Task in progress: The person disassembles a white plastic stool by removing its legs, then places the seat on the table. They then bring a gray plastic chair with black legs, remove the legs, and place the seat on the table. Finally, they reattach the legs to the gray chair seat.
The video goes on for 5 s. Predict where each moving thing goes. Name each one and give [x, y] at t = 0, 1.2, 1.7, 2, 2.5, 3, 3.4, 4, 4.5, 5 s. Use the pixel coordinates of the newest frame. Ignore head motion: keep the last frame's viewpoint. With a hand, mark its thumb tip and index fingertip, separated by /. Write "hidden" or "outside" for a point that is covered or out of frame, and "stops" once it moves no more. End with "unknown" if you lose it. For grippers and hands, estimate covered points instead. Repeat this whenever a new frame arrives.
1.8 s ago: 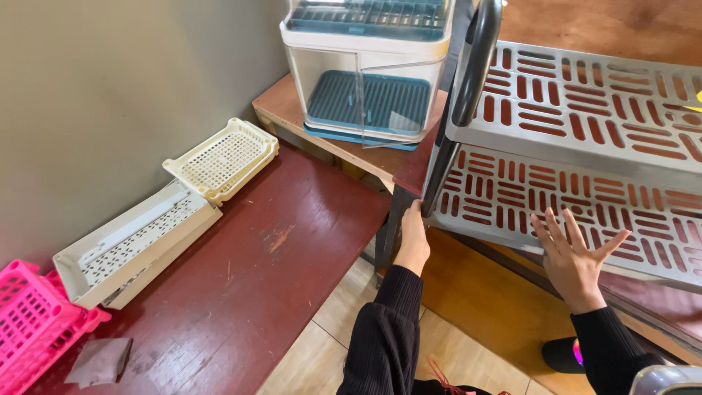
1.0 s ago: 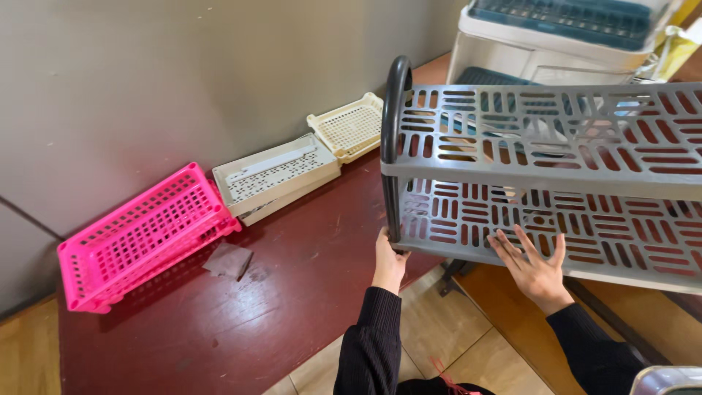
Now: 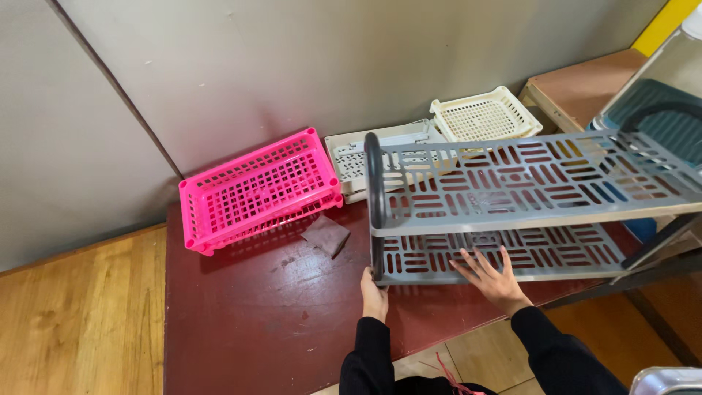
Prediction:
curved black handle: [374, 170] [383, 165] [388, 159] [389, 159] [387, 159] [388, 159] [383, 160] [376, 155] [367, 232] [359, 251]
curved black handle: [671, 109] outside stops
black tube leg: [660, 239] [645, 254] stops
left hand: [368, 265]/[376, 262] [399, 179]/[403, 191] [402, 175]/[408, 190] [401, 175]/[405, 193] [397, 171]/[400, 195] [398, 174]/[400, 194] [390, 170]/[378, 188] [380, 177]/[366, 185] [368, 252]/[361, 249] [350, 254]/[345, 246]
right hand: [482, 272]/[453, 260] [434, 254]/[438, 220] [438, 246]/[437, 218] [437, 246]/[436, 219] [435, 249]/[433, 221] [434, 254]/[433, 221] [434, 257]/[434, 221] [435, 256]/[434, 222] stops

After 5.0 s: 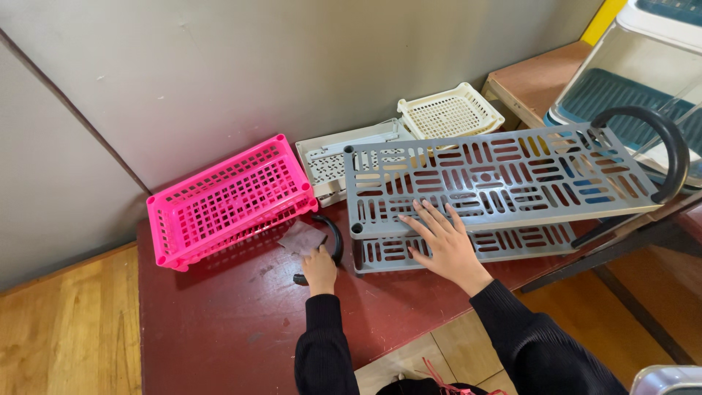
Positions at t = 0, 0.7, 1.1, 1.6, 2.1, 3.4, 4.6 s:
curved black handle: [336, 252] [332, 269] stops
curved black handle: [669, 131] [669, 131] [669, 131] [649, 149] outside [443, 194] [308, 266]
left hand: [327, 257]/[322, 249] [400, 196]/[394, 182] [491, 240]/[497, 211] [540, 218]/[562, 190] [543, 218]/[563, 190] [393, 202]/[391, 194] [346, 265]/[322, 243]
right hand: [410, 247]/[403, 215] [455, 228]/[468, 198] [608, 191]/[647, 179] [644, 141]/[628, 151] [692, 118]/[679, 126] [543, 232]/[541, 177] [444, 247]/[424, 222]

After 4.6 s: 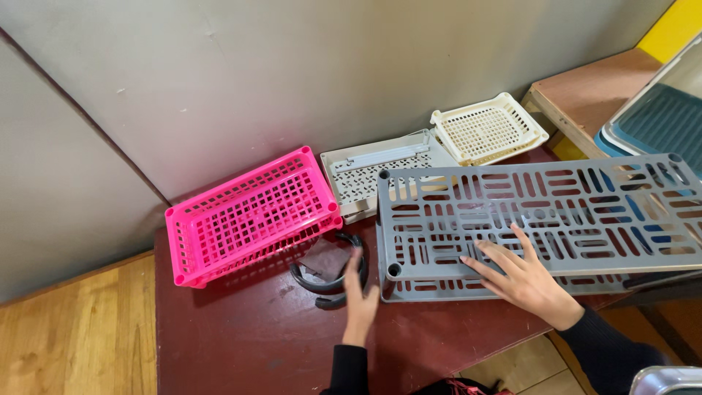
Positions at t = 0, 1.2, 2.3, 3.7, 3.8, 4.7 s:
gray slotted shelf panel: [542, 214] [544, 211] [525, 212] [548, 211] [551, 212] [530, 197]
left hand: [371, 285]/[347, 260] [405, 265]/[392, 262] [608, 246]/[620, 224] [602, 247]/[607, 237] [605, 248]/[609, 238] [640, 227]/[648, 217]
right hand: [482, 282]/[464, 256] [514, 267]/[491, 245] [644, 272]/[651, 260] [631, 201]/[614, 191] [628, 201]/[612, 191] [647, 225]/[651, 191]

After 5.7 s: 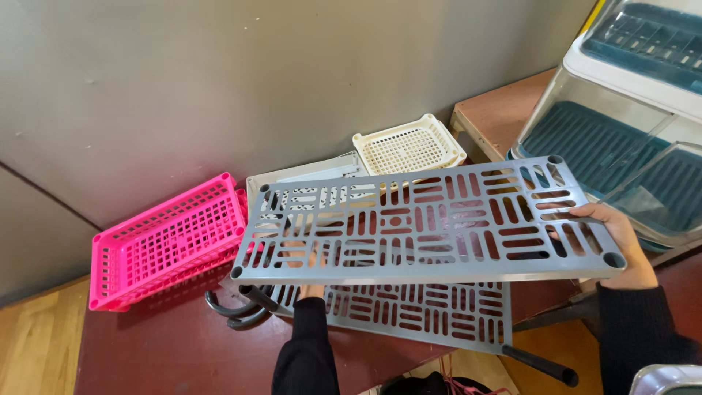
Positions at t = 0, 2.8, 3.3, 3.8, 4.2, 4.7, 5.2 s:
gray slotted shelf panel: [397, 222] [635, 248] outside outside outside outside outside
left hand: [344, 245]/[342, 244] [438, 190]/[452, 190] [605, 231]/[604, 228] [655, 244]/[648, 244] [670, 247]/[648, 232] outside/[691, 242] outside

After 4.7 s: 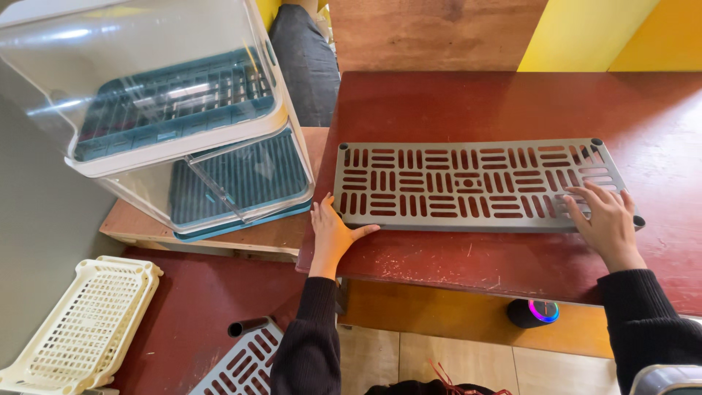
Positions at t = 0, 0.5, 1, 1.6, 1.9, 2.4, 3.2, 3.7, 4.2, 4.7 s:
gray slotted shelf panel: [467, 183] [470, 161] [474, 140] [467, 164] stops
black tube leg: outside outside outside outside outside outside [290, 342] [278, 327] [275, 321] [265, 319]
left hand: [376, 225]/[329, 195] [374, 202]/[355, 185] [397, 203]/[387, 178] [375, 246]/[361, 224] [361, 282]/[341, 253] [277, 339]/[266, 308] outside outside outside outside
right hand: [566, 201]/[571, 192] [557, 212]/[575, 197] [573, 225]/[581, 191] [572, 216]/[576, 190] [563, 209]/[570, 187] [361, 359]/[345, 313] [272, 305]/[284, 320] [265, 295]/[282, 306] [263, 286]/[268, 297] [275, 273]/[286, 287]

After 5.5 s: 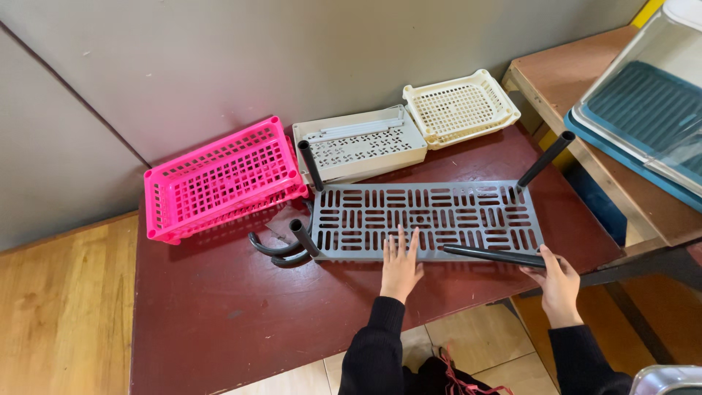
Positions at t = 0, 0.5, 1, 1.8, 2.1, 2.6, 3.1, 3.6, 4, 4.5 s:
black tube leg: [499, 257] [501, 278] [628, 316] outside outside outside outside outside hidden hidden
left hand: [420, 264]/[414, 229] [450, 275]/[447, 254] [542, 283]/[545, 263] outside outside outside outside [580, 295]/[588, 267] [430, 277]/[417, 252] [342, 255]/[325, 243]
right hand: [546, 249]/[539, 254] [545, 281]/[535, 279] [698, 345]/[691, 333] outside outside outside outside [689, 331]/[694, 317] [546, 305]/[542, 290] [452, 273]/[447, 243]

